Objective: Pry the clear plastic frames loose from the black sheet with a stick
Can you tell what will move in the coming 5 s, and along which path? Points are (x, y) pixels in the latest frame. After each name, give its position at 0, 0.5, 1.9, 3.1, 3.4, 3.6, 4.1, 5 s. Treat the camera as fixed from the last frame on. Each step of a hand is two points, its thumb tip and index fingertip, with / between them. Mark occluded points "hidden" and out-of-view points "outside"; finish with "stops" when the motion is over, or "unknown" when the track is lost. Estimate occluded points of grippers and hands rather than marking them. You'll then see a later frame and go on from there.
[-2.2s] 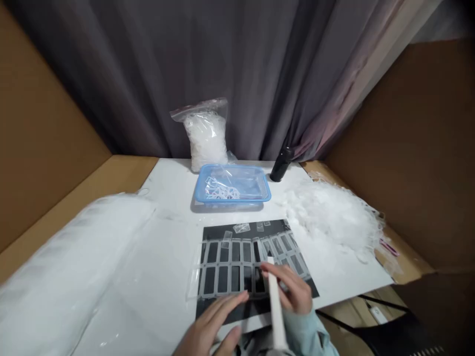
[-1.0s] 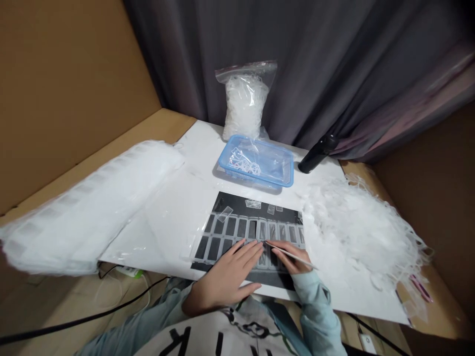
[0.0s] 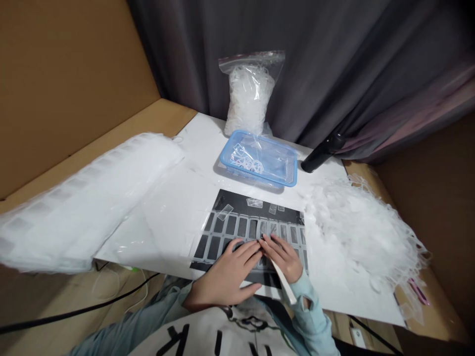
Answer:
flat white prying stick: (281, 276) (322, 270) (285, 316) (303, 276) (304, 279) (306, 280) (295, 271) (314, 274)
left hand: (262, 287)/(267, 253) (260, 294)/(268, 261) (245, 278)/(259, 272) (275, 300)/(277, 255) (274, 294)/(277, 255) stops
right hand: (267, 253)/(259, 240) (297, 247)/(292, 231) (271, 286)/(262, 272) (283, 260)/(276, 247) (284, 260)/(276, 247) (284, 259)/(276, 247) (281, 254)/(272, 242) (293, 260)/(287, 248)

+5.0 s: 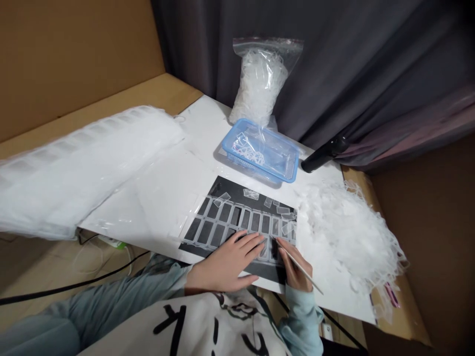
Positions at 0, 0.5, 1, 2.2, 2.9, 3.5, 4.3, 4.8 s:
flat white prying stick: (301, 268) (289, 269) (287, 265) (311, 264) (301, 270) (340, 262) (313, 266) (353, 261)
left hand: (260, 281)/(268, 246) (260, 280)/(268, 246) (261, 279)/(266, 246) (283, 276)/(285, 247) (283, 276)/(282, 248) (283, 276)/(284, 247) (290, 278)/(291, 250) (290, 279)/(291, 249)
right hand: (282, 253)/(277, 241) (277, 250)/(272, 237) (278, 247)/(271, 232) (294, 251)/(287, 241) (289, 252)/(284, 236) (316, 244)/(309, 234) (298, 254)/(292, 239) (342, 243)/(343, 229)

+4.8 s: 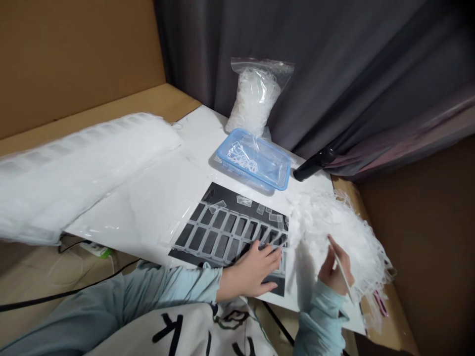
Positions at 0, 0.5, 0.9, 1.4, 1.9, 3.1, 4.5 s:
flat white prying stick: (341, 268) (323, 287) (282, 294) (282, 297) (278, 307) (295, 304) (310, 304)
left hand: (280, 287)/(283, 256) (267, 293)/(276, 269) (226, 283)/(248, 267) (225, 283)/(249, 269) (223, 282)/(249, 268) (238, 286)/(261, 270) (249, 299)/(274, 279)
right hand: (330, 250)/(331, 237) (300, 265)/(293, 254) (262, 277)/(254, 267) (264, 280)/(254, 268) (266, 279)/(263, 261) (275, 285)/(267, 272) (288, 287)/(281, 274)

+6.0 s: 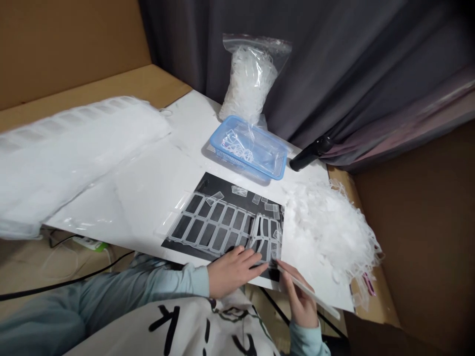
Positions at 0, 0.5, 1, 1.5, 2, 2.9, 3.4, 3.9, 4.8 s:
flat white prying stick: (307, 291) (300, 297) (325, 295) (339, 291) (300, 273) (312, 263) (231, 230) (216, 252) (245, 237)
clear plastic grid of frames: (229, 229) (228, 230) (229, 230) (228, 229) (228, 230) (241, 236) (242, 235) (241, 232) (245, 234)
left hand: (247, 275)/(268, 264) (246, 275)/(269, 263) (242, 279)/(269, 263) (242, 283)/(267, 265) (245, 282)/(269, 265) (199, 268)/(218, 240) (186, 257)/(206, 232) (189, 253)/(202, 233) (198, 269)/(216, 238)
right hand: (286, 277)/(278, 264) (281, 279)/(273, 264) (308, 272)/(306, 255) (320, 263)/(317, 252) (286, 260)/(282, 246) (293, 241)/(290, 228) (212, 225)/(206, 220) (204, 232)/(197, 222) (227, 230)/(220, 223)

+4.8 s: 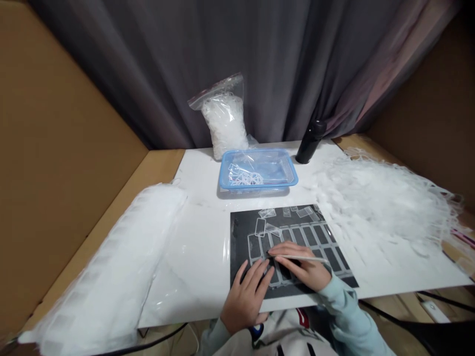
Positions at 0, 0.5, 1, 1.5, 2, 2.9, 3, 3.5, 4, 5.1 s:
flat white prying stick: (298, 258) (296, 261) (296, 255) (298, 260) (297, 260) (291, 284) (288, 279) (331, 240) (309, 251) (307, 258)
left hand: (274, 308)/(272, 269) (275, 301)/(273, 266) (274, 302)/(272, 266) (272, 299)/(273, 268) (270, 300)/(272, 269) (274, 300)/(272, 269) (274, 299)/(272, 269) (273, 299)/(273, 268) (288, 301)/(283, 279) (288, 300)/(282, 268)
right hand: (279, 259)/(269, 256) (277, 261)/(266, 256) (279, 251)/(268, 246) (278, 261)/(268, 256) (279, 263)/(269, 257) (272, 266)/(264, 262) (273, 262)/(265, 257) (306, 221)/(297, 210) (289, 253)/(282, 250) (293, 244)/(279, 236)

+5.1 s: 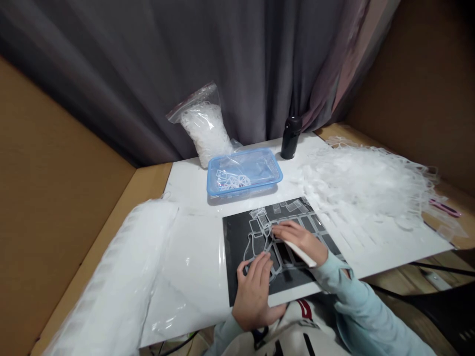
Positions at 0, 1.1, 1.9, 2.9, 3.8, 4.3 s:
flat white prying stick: (296, 250) (303, 239) (306, 250) (331, 223) (313, 247) (354, 221)
left hand: (284, 295)/(275, 264) (298, 299)/(285, 253) (300, 297)/(284, 253) (301, 296)/(284, 253) (307, 289)/(293, 251) (302, 285)/(292, 251)
right hand: (282, 240)/(269, 234) (287, 244)/(279, 242) (287, 250)/(278, 248) (306, 215)/(298, 209) (295, 246)/(286, 245) (330, 207)/(324, 198)

